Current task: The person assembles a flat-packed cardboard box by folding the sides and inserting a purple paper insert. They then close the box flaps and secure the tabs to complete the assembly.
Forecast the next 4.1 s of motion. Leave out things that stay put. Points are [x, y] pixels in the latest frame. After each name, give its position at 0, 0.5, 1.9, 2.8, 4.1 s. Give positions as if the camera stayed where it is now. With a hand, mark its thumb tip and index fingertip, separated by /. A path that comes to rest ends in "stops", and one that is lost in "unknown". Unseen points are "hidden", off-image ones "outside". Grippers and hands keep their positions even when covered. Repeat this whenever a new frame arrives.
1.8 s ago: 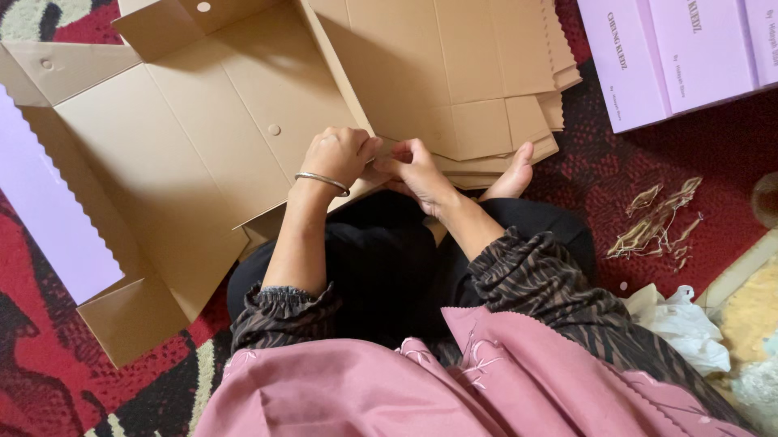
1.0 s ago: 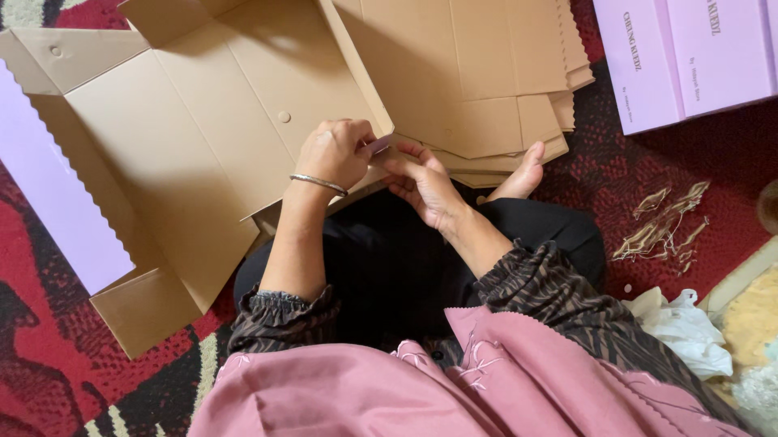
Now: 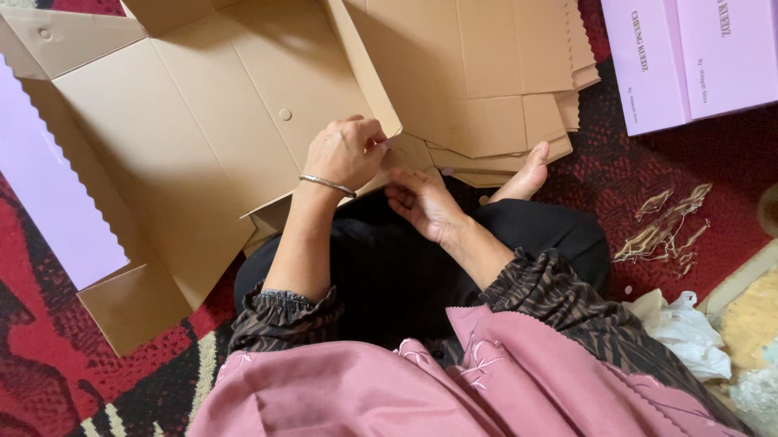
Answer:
right hand: [398, 172]/[396, 172] [399, 154]/[397, 159] [399, 160]/[396, 166] [408, 149]/[397, 157] [403, 158]/[399, 163]

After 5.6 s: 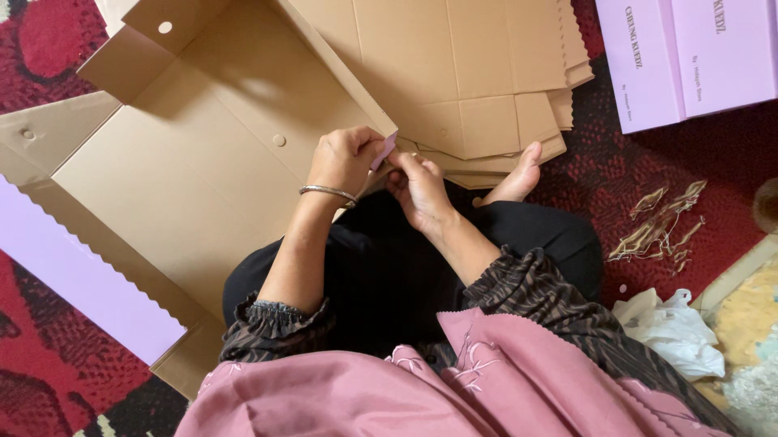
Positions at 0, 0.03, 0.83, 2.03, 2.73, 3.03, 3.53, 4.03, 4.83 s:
purple and brown folding cardboard box: [188, 176] [188, 177] [190, 178] [189, 183] [190, 186] [192, 186] [206, 150] [277, 62] [293, 46]
left hand: [385, 143]/[382, 146] [385, 143]/[383, 145] [380, 152]/[386, 137] [375, 144]/[373, 144] [386, 155]/[375, 156] [380, 161]/[378, 160] [412, 169]/[402, 158] [406, 170]/[402, 171] [393, 165]/[390, 169]
right hand: [399, 154]/[393, 156] [400, 154]/[392, 156] [395, 149]/[396, 154] [387, 156]/[393, 165] [392, 169]/[396, 152] [391, 171]/[399, 156] [404, 156]/[422, 146] [418, 144]/[416, 141] [402, 170]/[411, 163]

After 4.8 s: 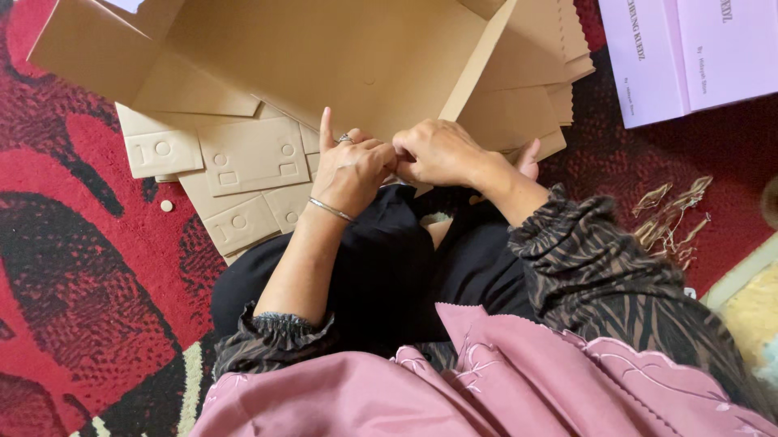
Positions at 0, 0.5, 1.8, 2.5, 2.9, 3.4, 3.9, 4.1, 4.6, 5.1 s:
purple and brown folding cardboard box: [286, 42] [288, 34] [291, 27] [297, 25] [277, 34] [272, 32] [271, 35] [271, 34] [274, 40] [314, 36]
left hand: [389, 163]/[387, 167] [384, 152]/[384, 161] [382, 154]/[400, 152] [390, 149]/[390, 154] [380, 148]/[389, 149] [381, 147]/[388, 148] [395, 150]/[394, 146] [405, 163]/[394, 147] [397, 148]/[396, 144] [282, 121]/[277, 91]
right hand: [399, 167]/[408, 160] [399, 170]/[404, 165] [414, 156]/[403, 151] [409, 153]/[413, 151] [395, 158]/[407, 143] [406, 156]/[410, 151] [397, 155]/[412, 147] [397, 153]/[413, 141] [407, 146]/[412, 139] [437, 121]/[435, 78]

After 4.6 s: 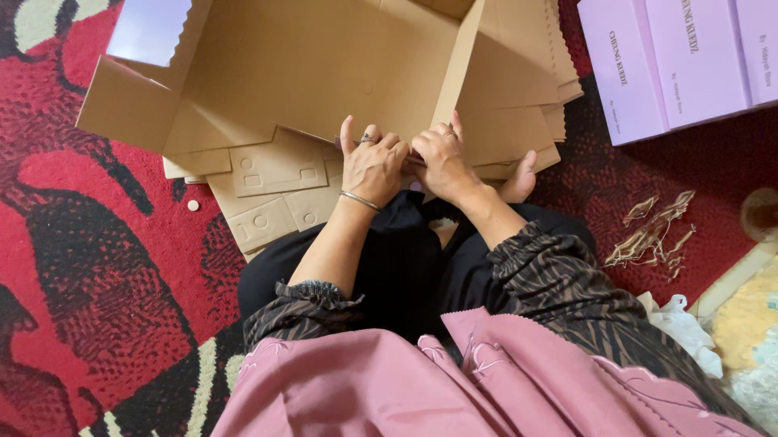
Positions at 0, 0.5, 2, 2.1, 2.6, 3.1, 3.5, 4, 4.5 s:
purple and brown folding cardboard box: [294, 63] [330, 60] [372, 64] [396, 60] [410, 134] [427, 146] [413, 143] [397, 133] [349, 46]
left hand: [403, 163]/[402, 159] [297, 135]/[294, 108] [423, 123]/[419, 112] [444, 164]/[464, 142] [397, 233]/[355, 177] [407, 248]/[372, 202] [401, 219]/[365, 177] [430, 232]/[455, 204] [364, 118]/[359, 91]
right hand: [411, 162]/[417, 155] [440, 138]/[439, 100] [419, 152]/[415, 135] [424, 159]/[418, 130] [451, 229]/[439, 214] [430, 242]/[420, 226] [425, 218]/[418, 176] [397, 205]/[382, 168] [386, 131]/[378, 124]

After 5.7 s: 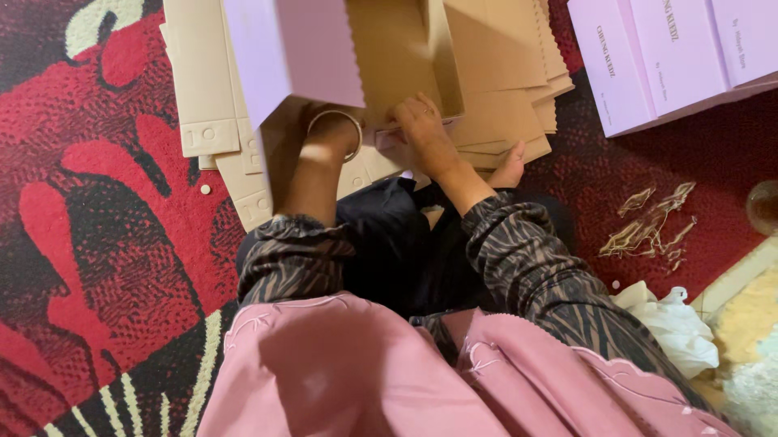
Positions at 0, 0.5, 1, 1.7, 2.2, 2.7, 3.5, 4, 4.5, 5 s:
purple and brown folding cardboard box: [346, 67] [337, 80] [365, 54] [389, 54] [389, 60] [383, 67] [373, 66] [361, 74] [365, 75] [369, 67]
left hand: [349, 144]/[347, 128] [341, 154]/[341, 138] [365, 107]/[366, 94] [394, 108]/[395, 96] [392, 120]/[391, 107] [389, 126]/[389, 111] [389, 126]/[388, 109] [386, 124]/[384, 114] [383, 137]/[381, 117] [393, 116]/[386, 106]
right hand: [396, 136]/[391, 119] [434, 131]/[425, 123] [395, 132]/[395, 125] [400, 133]/[399, 132] [405, 143]/[409, 135] [403, 139]/[406, 140] [395, 132]/[403, 136] [390, 136]/[396, 145] [388, 138]/[398, 139] [404, 131]/[406, 130]

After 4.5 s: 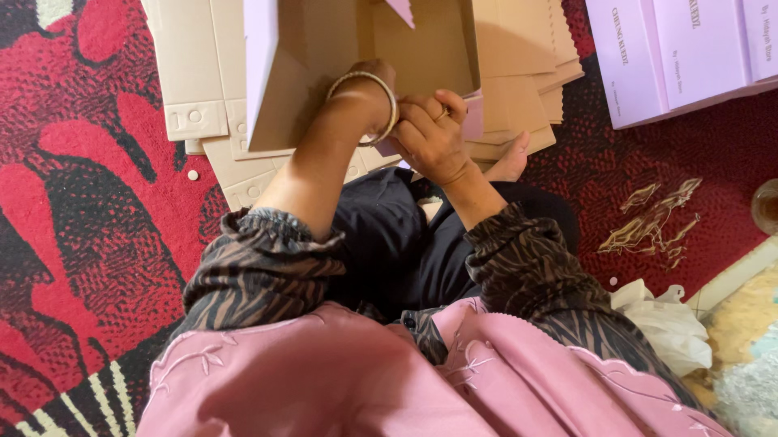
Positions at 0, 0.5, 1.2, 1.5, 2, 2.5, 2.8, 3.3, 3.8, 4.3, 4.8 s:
purple and brown folding cardboard box: [362, 55] [367, 47] [367, 47] [357, 43] [335, 55] [329, 67] [330, 67] [332, 72] [336, 64] [342, 51] [387, 56]
left hand: [381, 122]/[379, 100] [392, 100]/[385, 88] [420, 88]/[408, 83] [415, 92]/[405, 85] [406, 83]/[410, 75] [411, 57]/[423, 58] [410, 57]/[416, 58] [408, 60]/[426, 58] [415, 60]/[428, 59] [411, 81]/[421, 77] [411, 91]/[406, 93]
right hand: [386, 124]/[396, 126] [403, 117]/[404, 117] [422, 102]/[431, 95] [415, 107]/[435, 99] [416, 104]/[429, 91] [417, 81]/[435, 79] [424, 82]/[442, 81] [430, 79]/[446, 77] [430, 91]/[443, 81] [413, 99]/[427, 91] [398, 102]/[392, 102]

